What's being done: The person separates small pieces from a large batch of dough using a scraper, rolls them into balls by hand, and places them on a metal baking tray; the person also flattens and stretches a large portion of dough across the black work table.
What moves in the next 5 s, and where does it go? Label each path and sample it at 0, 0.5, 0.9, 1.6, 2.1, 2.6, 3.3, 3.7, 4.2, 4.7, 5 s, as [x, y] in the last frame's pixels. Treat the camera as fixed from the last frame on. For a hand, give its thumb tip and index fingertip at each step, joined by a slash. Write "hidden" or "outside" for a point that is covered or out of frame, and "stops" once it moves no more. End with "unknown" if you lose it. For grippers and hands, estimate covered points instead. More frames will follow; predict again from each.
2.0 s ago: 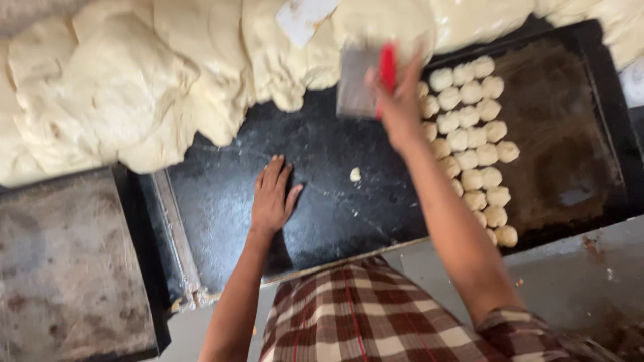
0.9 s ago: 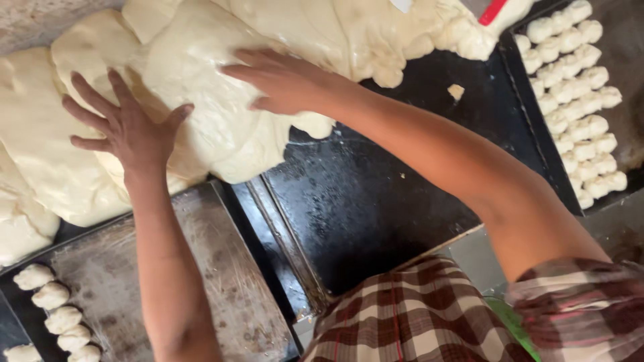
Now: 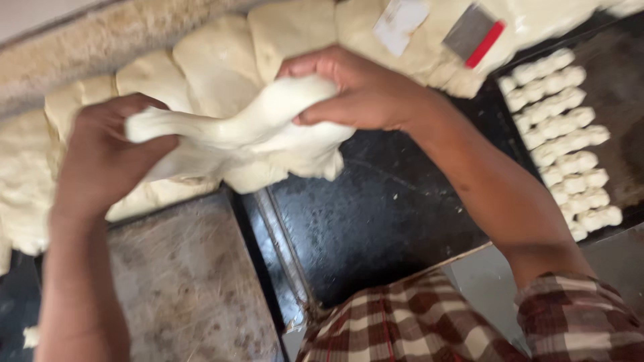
large slab of dough: [252, 131] [453, 171] [482, 189] [464, 177] [454, 187] [452, 195] [446, 198] [459, 187] [441, 174] [442, 182] [429, 191]
left hand: [178, 137]/[175, 114] [374, 271]/[400, 238] [393, 216]/[397, 185] [411, 154]/[408, 124] [359, 154]/[355, 115] [352, 240]/[355, 207] [350, 261]/[361, 227] [400, 210]/[394, 175] [344, 174]/[318, 156] [348, 179]/[325, 141] [366, 198]/[366, 169]
right hand: [298, 122]/[275, 93] [534, 203]/[542, 185] [486, 214]/[504, 187] [393, 208]/[382, 187] [375, 240]/[356, 208] [388, 214]/[392, 180] [399, 179]/[405, 142] [442, 164]/[451, 126] [380, 257]/[366, 213] [394, 218]/[383, 195] [381, 160]/[385, 155]

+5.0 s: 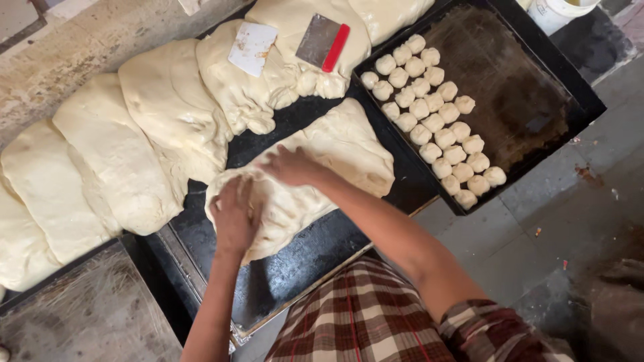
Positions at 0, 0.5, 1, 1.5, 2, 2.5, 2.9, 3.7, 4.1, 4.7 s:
red-handled metal scraper: [323, 43] [323, 43] [317, 42] [346, 119] [239, 189] [202, 153] [209, 169] [266, 145] stops
large slab of dough: [307, 179] [305, 167] [290, 174] [290, 174] [290, 174] [292, 160] [298, 160] stops
long strip of dough: hidden hidden hidden hidden hidden hidden hidden [224, 236] [345, 230] [363, 202]
left hand: [259, 203]/[250, 177] [272, 170]/[262, 152] [325, 53]/[299, 25] [338, 110]/[341, 118] [245, 261]/[233, 228] [233, 246]/[233, 227] [228, 245]/[229, 229] [189, 248]/[200, 204] [324, 240]/[318, 222] [318, 228]/[320, 216]
right hand: [263, 165]/[274, 159] [358, 156]/[338, 154] [447, 166]/[431, 163] [374, 147]/[374, 127] [231, 187]/[233, 163] [206, 172]/[203, 155] [215, 195]/[209, 174] [248, 239]/[256, 220] [353, 239]/[350, 215] [358, 243]/[358, 202]

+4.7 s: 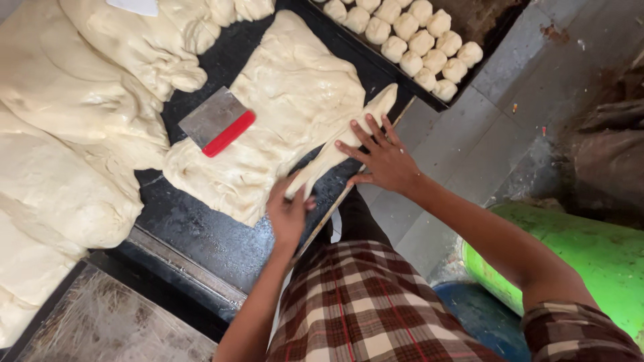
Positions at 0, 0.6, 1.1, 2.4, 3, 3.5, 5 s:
red-handled metal scraper: [217, 122] [217, 122] [204, 146] [352, 132] [306, 88] stops
long strip of dough: [340, 144] [330, 152] [334, 148] hidden hidden hidden hidden
small dough ball: hidden hidden hidden [263, 148] [321, 112] [334, 81] [452, 6]
left hand: [304, 187]/[302, 174] [279, 211]/[277, 200] [281, 219]/[282, 204] [273, 161]/[250, 134] [316, 125]/[313, 103] [332, 96]/[327, 77] [361, 89]/[377, 60]
right hand: [348, 187]/[335, 146] [294, 234]/[287, 203] [220, 145]/[206, 146] [351, 122]/[360, 98] [337, 131]/[329, 120] [362, 98]/[353, 72] [463, 19]/[459, 4]

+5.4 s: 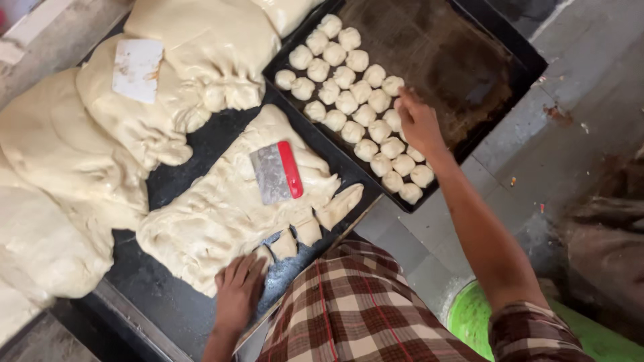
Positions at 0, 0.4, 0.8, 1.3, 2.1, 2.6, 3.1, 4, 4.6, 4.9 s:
small dough ball: [263, 256] [268, 217] [303, 179] [304, 226] [277, 192] [333, 203] [419, 116] stops
small dough ball: [284, 244] [284, 244] [284, 244] [284, 244] [284, 244] [284, 244] [284, 260] [236, 220] [240, 242] [245, 244]
left hand: [261, 279]/[259, 263] [253, 221]/[262, 201] [302, 182]/[296, 166] [294, 236]/[309, 208] [276, 217]/[275, 195] [326, 211]/[339, 192] [294, 249]/[295, 238] [227, 226]/[233, 214] [226, 244]/[236, 225] [244, 255]/[239, 250]
right hand: [400, 104]/[399, 92] [317, 187]/[311, 174] [321, 207]/[321, 200] [311, 239]/[305, 232] [301, 236]/[305, 209] [340, 212]/[338, 202] [450, 122]/[450, 107] [260, 212]/[251, 209] [239, 261]/[218, 254] [252, 257]/[248, 240]

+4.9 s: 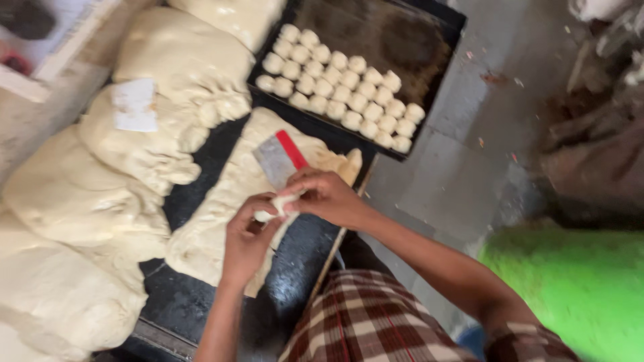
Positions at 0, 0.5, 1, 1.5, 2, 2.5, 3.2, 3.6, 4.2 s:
red-handled metal scraper: [280, 158] [280, 158] [280, 158] [280, 158] [280, 158] [280, 158] [277, 183] [297, 168] [275, 157]
small dough ball: [277, 206] [306, 186] [364, 146] [416, 76] [403, 80] stops
small dough piece: [324, 204] [324, 204] [324, 204] [327, 170] [276, 190] [321, 239] [290, 226] [266, 237] [266, 217]
left hand: [279, 216]/[274, 210] [302, 191]/[297, 182] [357, 164]/[365, 133] [352, 173]/[349, 156] [271, 176]/[273, 172] [318, 242]/[308, 213] [284, 247]/[266, 230] [263, 252]/[255, 239] [252, 231]/[249, 208]
right hand: [289, 208]/[280, 195] [310, 178]/[299, 169] [370, 145]/[355, 118] [438, 73]/[437, 51] [344, 176]/[343, 152] [319, 229]/[302, 193] [274, 191]/[276, 175] [280, 154]/[290, 134] [269, 213]/[261, 201]

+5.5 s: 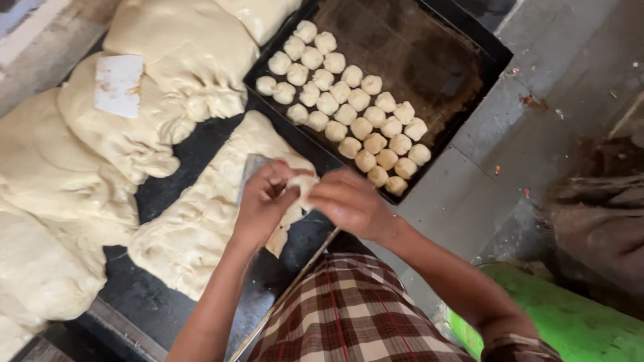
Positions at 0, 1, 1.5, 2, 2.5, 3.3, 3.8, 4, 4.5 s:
red-handled metal scraper: [253, 171] [253, 171] [253, 171] [253, 171] [253, 171] [253, 171] [249, 194] [257, 190] [230, 140]
small dough piece: [303, 189] [421, 139] stops
small dough ball: [277, 241] [287, 231] [256, 226] [215, 259] [217, 228] [342, 24] [296, 21] [296, 21] hidden
left hand: [298, 190]/[295, 176] [278, 246]/[290, 227] [251, 232]/[251, 211] [211, 263]/[222, 241] [213, 236]/[206, 210] [264, 159]/[199, 125] [143, 250]/[112, 239] [165, 275]/[145, 260] [178, 197]/[176, 188]
right hand: [309, 204]/[307, 190] [390, 149]/[394, 145] [272, 229]/[263, 215] [228, 270]/[207, 266] [235, 262]/[217, 254] [343, 52]/[353, 16] [255, 186]/[253, 161] [264, 198]/[266, 171] [257, 166]/[262, 142]

